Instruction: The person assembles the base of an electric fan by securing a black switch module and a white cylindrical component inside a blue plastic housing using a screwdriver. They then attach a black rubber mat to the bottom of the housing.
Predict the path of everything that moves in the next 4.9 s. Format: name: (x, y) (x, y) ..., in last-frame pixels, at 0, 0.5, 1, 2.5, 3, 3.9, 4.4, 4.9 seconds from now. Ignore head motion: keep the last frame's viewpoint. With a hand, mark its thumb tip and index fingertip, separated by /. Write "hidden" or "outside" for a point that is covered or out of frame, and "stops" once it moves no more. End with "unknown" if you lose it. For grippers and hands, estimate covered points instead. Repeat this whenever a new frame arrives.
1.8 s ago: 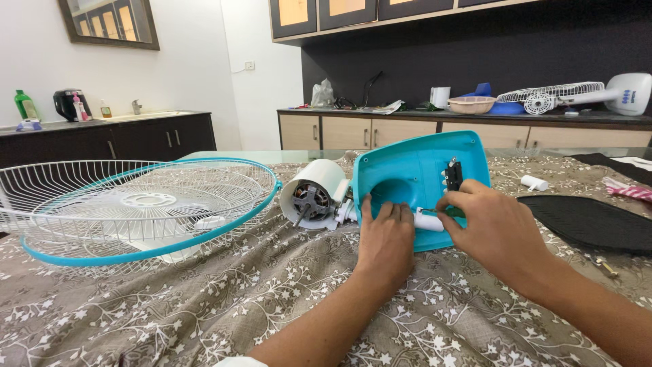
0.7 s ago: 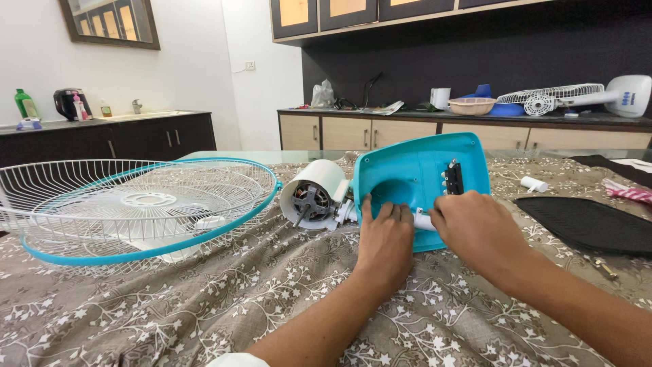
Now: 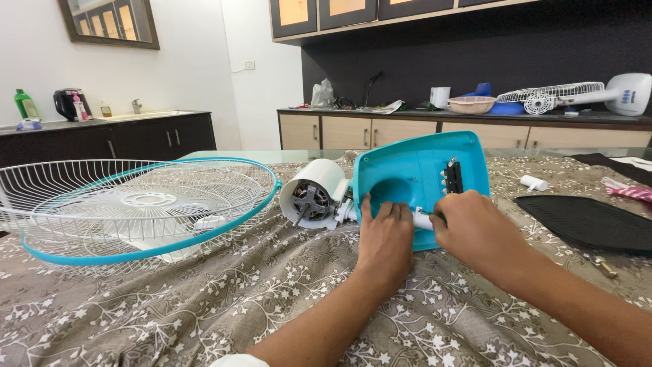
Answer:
green-handled screwdriver: (431, 213) (434, 214) (457, 215) (452, 224) (452, 224) (427, 215) (427, 216) (509, 196)
left hand: (400, 248)/(400, 212) (401, 244)/(402, 213) (410, 238)/(414, 213) (411, 231)/(409, 219) (413, 233)/(406, 219) (411, 239)/(402, 210) (410, 237)/(401, 207) (401, 247)/(399, 207)
right hand: (435, 220)/(438, 222) (438, 218)/(441, 217) (444, 242)/(454, 217) (444, 230)/(443, 218) (445, 229)/(442, 218) (444, 228)/(445, 230) (434, 221)/(443, 226) (497, 198)/(513, 197)

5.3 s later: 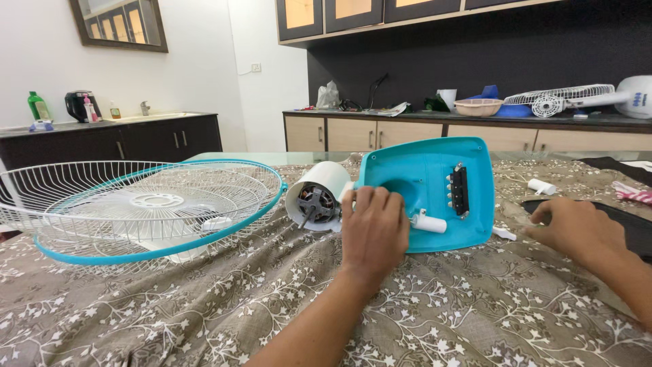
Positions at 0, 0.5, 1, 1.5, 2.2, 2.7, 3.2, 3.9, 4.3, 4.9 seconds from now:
green-handled screwdriver: (521, 216) (530, 244) stops
left hand: (401, 211)/(397, 208) (368, 204)/(353, 203) (383, 216)/(372, 211) (377, 210)/(371, 215) (377, 211)/(372, 217) (379, 205)/(364, 196) (379, 205)/(366, 195) (400, 215)/(383, 228) (399, 218)/(383, 231) (400, 211)/(394, 207)
right hand: (523, 231)/(537, 222) (429, 237)/(432, 207) (442, 236)/(445, 221) (394, 233)/(387, 192) (389, 219)/(389, 210) (396, 209)/(397, 196) (410, 199)/(407, 192) (415, 201)/(413, 194) (407, 210)/(408, 201) (406, 214)/(407, 206)

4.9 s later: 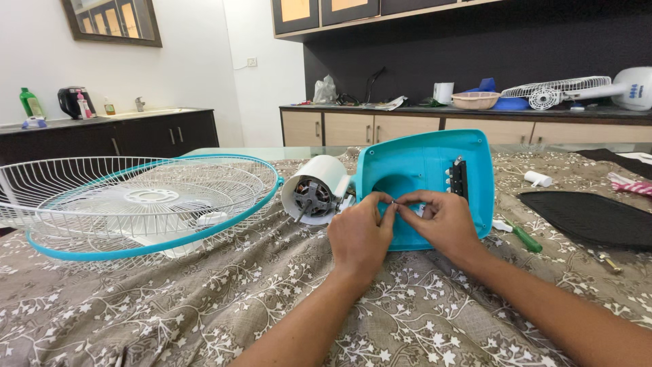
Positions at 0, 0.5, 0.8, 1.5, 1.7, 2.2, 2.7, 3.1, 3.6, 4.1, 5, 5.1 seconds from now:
left hand: (395, 207)/(389, 202) (394, 208)/(390, 203) (394, 207)/(391, 207) (390, 209)/(391, 202) (390, 212)/(391, 204) (393, 208)/(391, 202) (393, 200)/(386, 208) (395, 209)/(387, 209) (395, 207)/(386, 216) (397, 211)/(391, 209) (382, 204)/(360, 193) (384, 202)/(360, 192)
right hand: (402, 210)/(403, 202) (401, 217)/(400, 203) (399, 214)/(396, 202) (397, 215)/(395, 205) (399, 214)/(396, 205) (401, 210)/(400, 201) (401, 210)/(399, 200) (401, 214)/(397, 206) (402, 214)/(398, 205) (423, 206)/(411, 180) (482, 165)/(478, 164) (495, 163)/(495, 157)

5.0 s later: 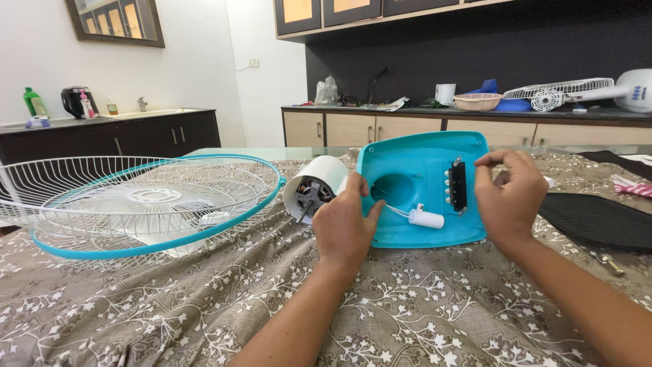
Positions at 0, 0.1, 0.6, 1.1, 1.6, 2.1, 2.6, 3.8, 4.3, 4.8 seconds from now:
black base cover mat: (597, 221) (597, 221) (597, 221) (594, 219) (586, 221) (590, 221) (589, 221) (576, 174) (541, 179) (495, 185)
left hand: (384, 204)/(362, 193) (386, 203)/(362, 192) (369, 199)/(350, 198) (366, 195)/(361, 204) (361, 192)/(352, 205) (360, 191)/(351, 206) (362, 190)/(354, 206) (362, 192)/(356, 212) (363, 192)/(353, 210) (357, 174)/(341, 176)
right hand: (484, 166)/(481, 165) (498, 163)/(498, 158) (496, 161)/(488, 178) (554, 230)/(551, 201) (551, 238)/(548, 208) (530, 234)/(530, 211) (535, 206)/(526, 185) (556, 168)/(559, 142) unknown

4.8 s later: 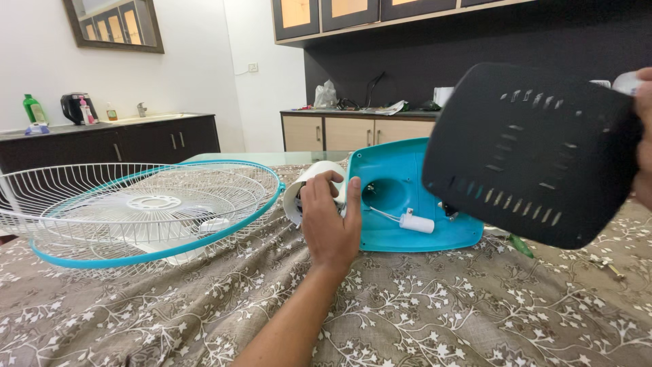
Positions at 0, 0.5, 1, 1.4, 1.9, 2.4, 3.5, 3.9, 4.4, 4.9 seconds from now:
blue plastic fan base housing: (414, 195) (354, 163) (430, 249) (355, 157) (348, 158) (347, 157) hidden hidden (352, 177) hidden
black base cover mat: (479, 193) (428, 202) (420, 192) stops
left hand: (356, 181)/(340, 182) (360, 185)/(354, 191) (359, 187)/(350, 186) (363, 186)/(349, 176) (359, 185)/(342, 167) (355, 185)/(339, 168) (356, 189)/(342, 162) (349, 184)/(337, 179) (363, 191)/(348, 189) (363, 194)/(339, 173)

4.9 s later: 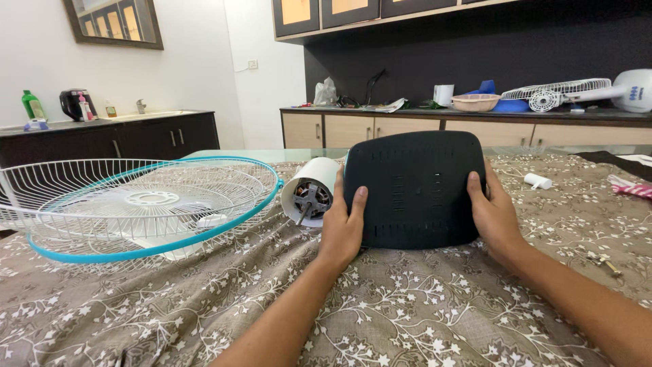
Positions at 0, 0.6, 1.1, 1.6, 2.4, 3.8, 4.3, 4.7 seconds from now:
left hand: (362, 190)/(338, 169) (365, 188)/(348, 178) (372, 194)/(349, 185) (371, 194)/(348, 183) (368, 191)/(346, 179) (386, 205)/(352, 190) stops
right hand: (473, 174)/(476, 157) (469, 177)/(453, 180) (469, 171)/(455, 178) (469, 176)/(458, 181) (468, 180)/(471, 174) (511, 200)/(520, 205) (545, 211)/(547, 209) (608, 248)/(601, 241)

